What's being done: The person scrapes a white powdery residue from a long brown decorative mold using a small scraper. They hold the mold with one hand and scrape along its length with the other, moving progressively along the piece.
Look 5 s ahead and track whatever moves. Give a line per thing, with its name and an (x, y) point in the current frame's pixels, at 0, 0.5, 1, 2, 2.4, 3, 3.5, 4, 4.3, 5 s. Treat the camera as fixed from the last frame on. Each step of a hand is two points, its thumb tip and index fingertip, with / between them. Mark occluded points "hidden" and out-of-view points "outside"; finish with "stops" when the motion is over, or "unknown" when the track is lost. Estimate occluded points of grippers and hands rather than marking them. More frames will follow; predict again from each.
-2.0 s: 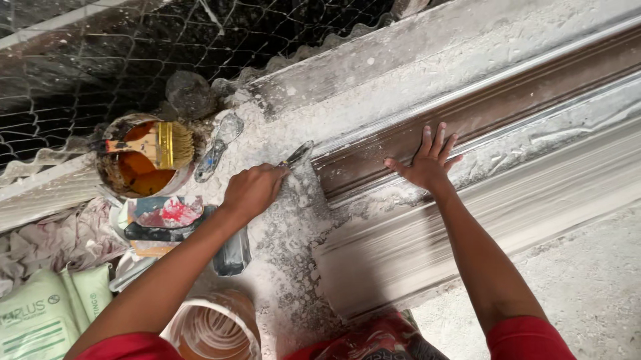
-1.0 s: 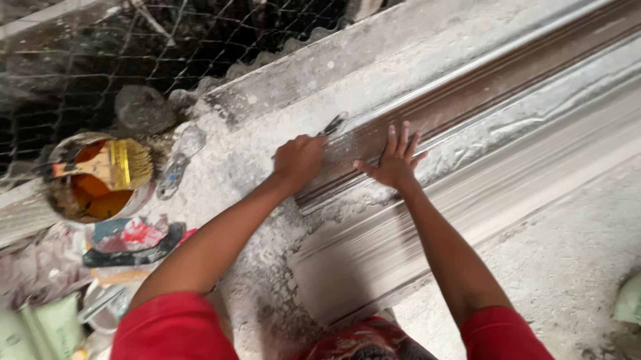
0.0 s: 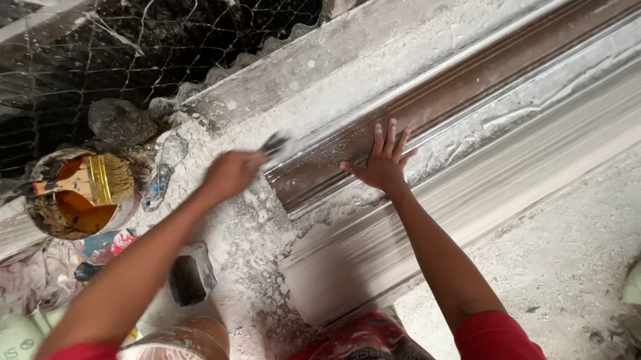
small metal scraper: (271, 147) (304, 145) (359, 116) (307, 146) (367, 113) (339, 126) (345, 121) (366, 103) (384, 103) (380, 85)
left hand: (270, 158)/(269, 173) (296, 157)/(299, 146) (330, 135)/(328, 131) (297, 166)/(292, 153) (336, 136)/(339, 125) (326, 141)/(322, 131) (326, 137)/(333, 115) (338, 123)/(352, 96) (363, 126)/(362, 108) (369, 101)/(359, 101)
right hand: (337, 165)/(378, 119) (337, 165)/(379, 121) (331, 163)/(372, 117) (460, 75)/(485, 60) stops

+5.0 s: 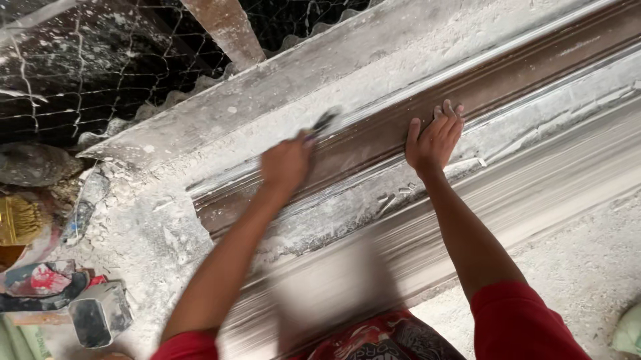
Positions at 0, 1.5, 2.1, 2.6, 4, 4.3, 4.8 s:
small metal scraper: (322, 125) (320, 116) (340, 104) (409, 79) (338, 130) (409, 96) (408, 96)
left hand: (306, 142)/(301, 140) (313, 130)/(306, 127) (331, 119)/(320, 121) (390, 100)/(377, 100) (309, 150)/(328, 124) (381, 117)/(379, 103) (373, 115)/(376, 102)
right hand: (416, 117)/(438, 105) (399, 121)/(422, 101) (503, 63)/(531, 62) (508, 67)/(534, 65) (502, 71)/(520, 66) (507, 71)/(522, 67) (503, 76)/(519, 71)

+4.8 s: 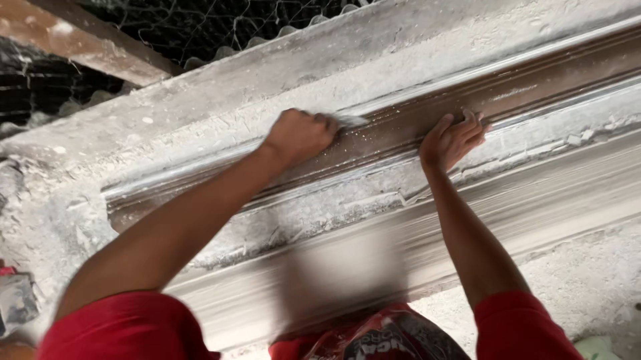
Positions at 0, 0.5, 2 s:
small metal scraper: (347, 122) (333, 125) (371, 116)
left hand: (309, 137)/(315, 124) (301, 135)/(311, 121) (340, 132)/(342, 126)

